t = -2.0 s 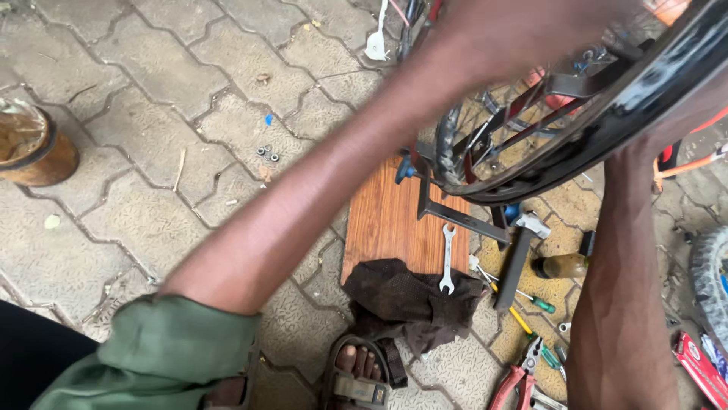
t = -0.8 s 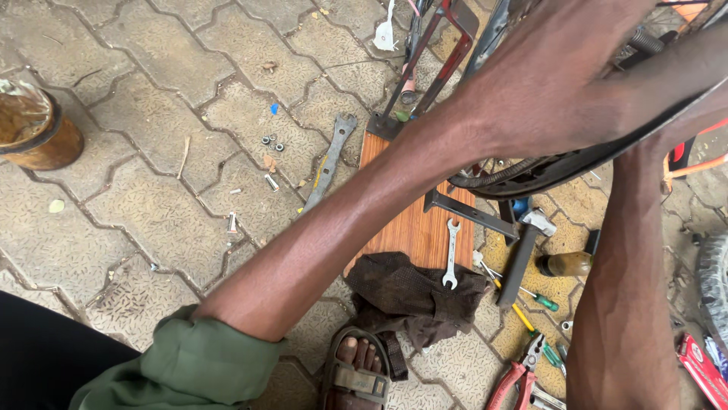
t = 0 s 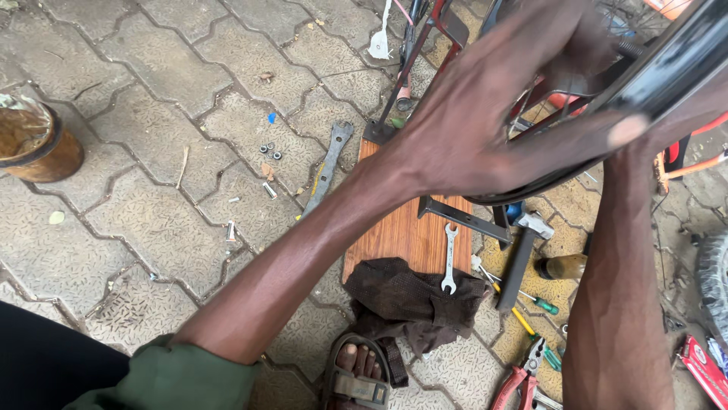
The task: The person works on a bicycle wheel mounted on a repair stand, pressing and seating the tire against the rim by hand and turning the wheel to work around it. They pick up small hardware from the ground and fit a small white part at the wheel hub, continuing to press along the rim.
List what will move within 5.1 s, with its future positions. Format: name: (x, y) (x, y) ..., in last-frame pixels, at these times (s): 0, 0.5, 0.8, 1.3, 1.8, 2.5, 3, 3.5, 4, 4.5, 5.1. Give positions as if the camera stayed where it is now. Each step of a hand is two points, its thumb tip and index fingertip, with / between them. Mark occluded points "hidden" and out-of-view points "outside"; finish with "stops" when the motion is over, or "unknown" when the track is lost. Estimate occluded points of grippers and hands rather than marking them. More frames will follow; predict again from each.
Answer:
black spoked bicycle wheel: (609, 85) (594, 81) (585, 83) (589, 86) (646, 47) (650, 39) (653, 44) (630, 53) (636, 48) (635, 52) (556, 62)
round silver spoke key: hidden hidden hidden hidden hidden (540, 226) (475, 246) (466, 251) (455, 250) (488, 245) (568, 199)
left hand: (595, 145)/(568, 93) (497, 128)/(510, 116) (412, 158)/(407, 163) (434, 91)/(418, 107) (632, 100)/(641, 61) (624, 102)/(559, 90) (704, 80)/(602, 62) (643, 96)/(661, 28) (645, 108)/(608, 108) (598, 107)/(584, 103) (436, 205)/(444, 179)
right hand: (644, 42)/(647, 57) (589, 57)/(602, 67) (581, 57)/(595, 66) (658, 32)/(661, 46) (684, 34)/(677, 49) (552, 220)/(537, 215) (479, 248)/(473, 244) (475, 248)/(468, 251) (463, 249)/(460, 252) (492, 249)/(486, 249) (545, 211)/(614, 190)

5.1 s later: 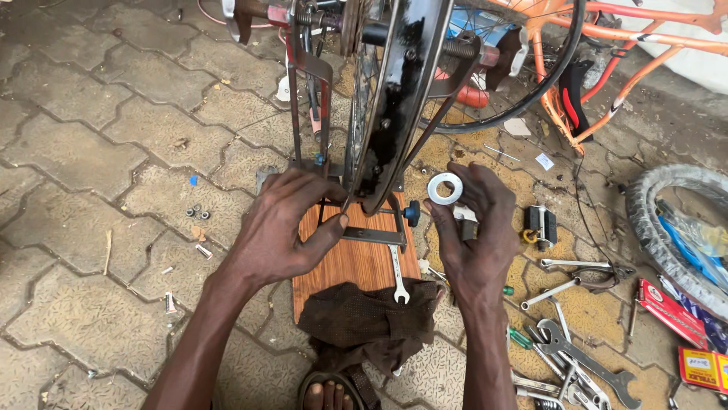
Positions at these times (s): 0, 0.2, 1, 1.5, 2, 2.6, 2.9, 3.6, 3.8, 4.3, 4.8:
black spoked bicycle wheel: (396, 74) (395, 74) (410, 49) (412, 0) (407, 6) (410, 14) (410, 16) outside outside (411, 1) (412, 1)
round silver spoke key: (445, 188) (441, 189) hidden hidden hidden hidden hidden hidden hidden hidden outside
left hand: (335, 224)/(339, 198) (341, 227)/(339, 201) (362, 169)/(359, 168) (373, 152)/(369, 109) (374, 155)/(377, 119) (371, 150)/(378, 108) (384, 134)/(366, 73) (373, 153)/(373, 103) (374, 150)/(379, 108) (375, 155)/(379, 116) (383, 136)/(369, 87)
right hand: (432, 203)/(474, 170) (425, 202)/(471, 168) (406, 114)/(422, 73) outside outside/(450, 7) (419, 12)/(452, 23) outside (406, 7)/outside outside/(448, 13) (426, 17)/(453, 16) (452, 22)/outside

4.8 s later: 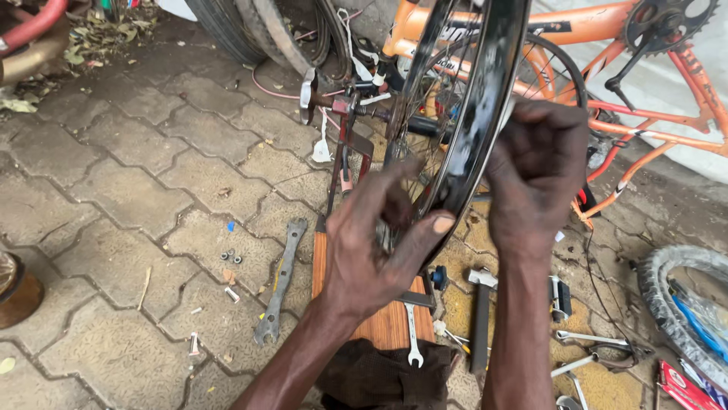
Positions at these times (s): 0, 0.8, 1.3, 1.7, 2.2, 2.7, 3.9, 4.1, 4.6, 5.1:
black spoked bicycle wheel: (461, 120) (460, 115) (462, 119) (462, 126) (449, 156) (447, 166) (444, 172) (448, 168) (456, 159) (433, 160)
round silver spoke key: (507, 112) hidden hidden hidden (502, 235) (484, 259) (469, 267) (470, 266) (473, 269) (463, 251)
left hand: (431, 215)/(420, 175) (423, 218)/(430, 189) (427, 222)/(431, 187) (425, 218)/(432, 182) (358, 216)/(374, 217) (426, 198)/(418, 181) (459, 152)/(445, 127) (459, 173)/(431, 154) (447, 186)/(435, 188) (376, 285)/(380, 257)
right hand: (489, 133)/(519, 112) (451, 94)/(486, 101) (472, 115)/(503, 117) (467, 129)/(489, 122) (490, 240)/(506, 244) (474, 263)/(484, 266) (461, 273)/(470, 275) (462, 274)/(470, 275) (465, 277)/(473, 277) (447, 262)/(470, 247)

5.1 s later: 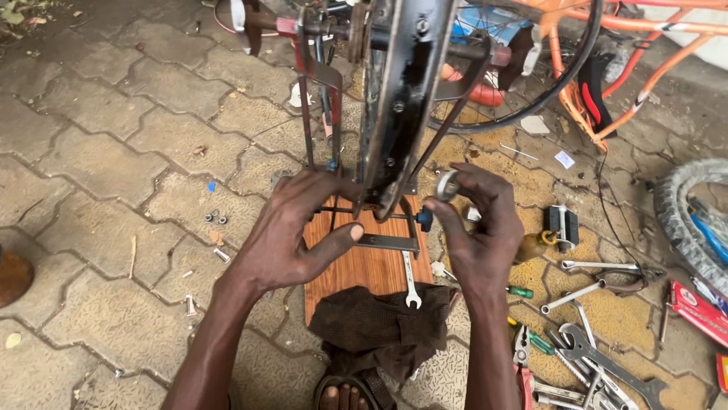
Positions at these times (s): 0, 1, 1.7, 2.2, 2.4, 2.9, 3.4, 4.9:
black spoked bicycle wheel: (404, 80) (417, 28) (420, 15) (422, 13) (423, 16) (417, 10) (416, 14) (420, 24)
left hand: (351, 231)/(355, 200) (387, 188)/(378, 133) (387, 173)/(383, 131) (392, 148)/(385, 98) (387, 177)/(376, 115) (387, 173)/(389, 130) (385, 170)/(392, 129) (391, 168)/(387, 128)
right hand: (430, 199)/(455, 179) (446, 9)/outside outside outside (443, 30)/outside (406, 18)/outside outside outside

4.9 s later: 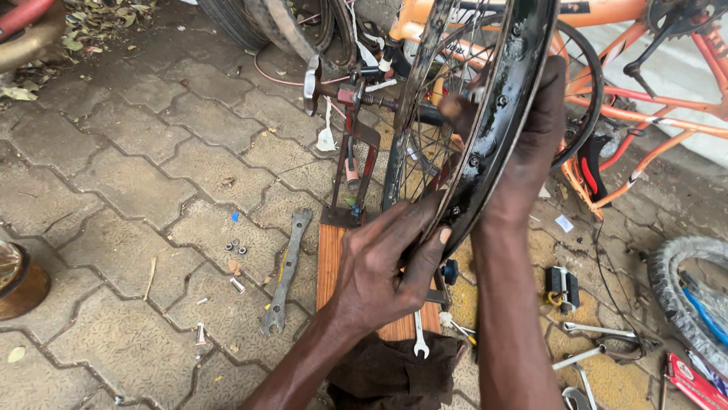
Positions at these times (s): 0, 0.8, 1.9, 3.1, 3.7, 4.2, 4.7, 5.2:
black spoked bicycle wheel: (478, 120) (477, 123) (475, 122) (467, 147) (469, 162) (465, 167) (469, 155) (469, 157)
round silver spoke key: hidden hidden hidden (501, 260) (480, 275) (474, 277) (464, 281) (462, 281)
left hand: (440, 230)/(440, 196) (447, 227)/(441, 179) (447, 221)/(436, 159) (365, 199)/(379, 204) (441, 203)/(420, 189) (459, 210)/(424, 199) (462, 222)/(424, 231) (475, 206)/(433, 207)
right hand: (473, 96)/(503, 88) (482, 136)/(491, 115) (474, 129)/(500, 123) (490, 269)/(502, 265) (469, 283)/(477, 277) (460, 287)/(469, 282) stops

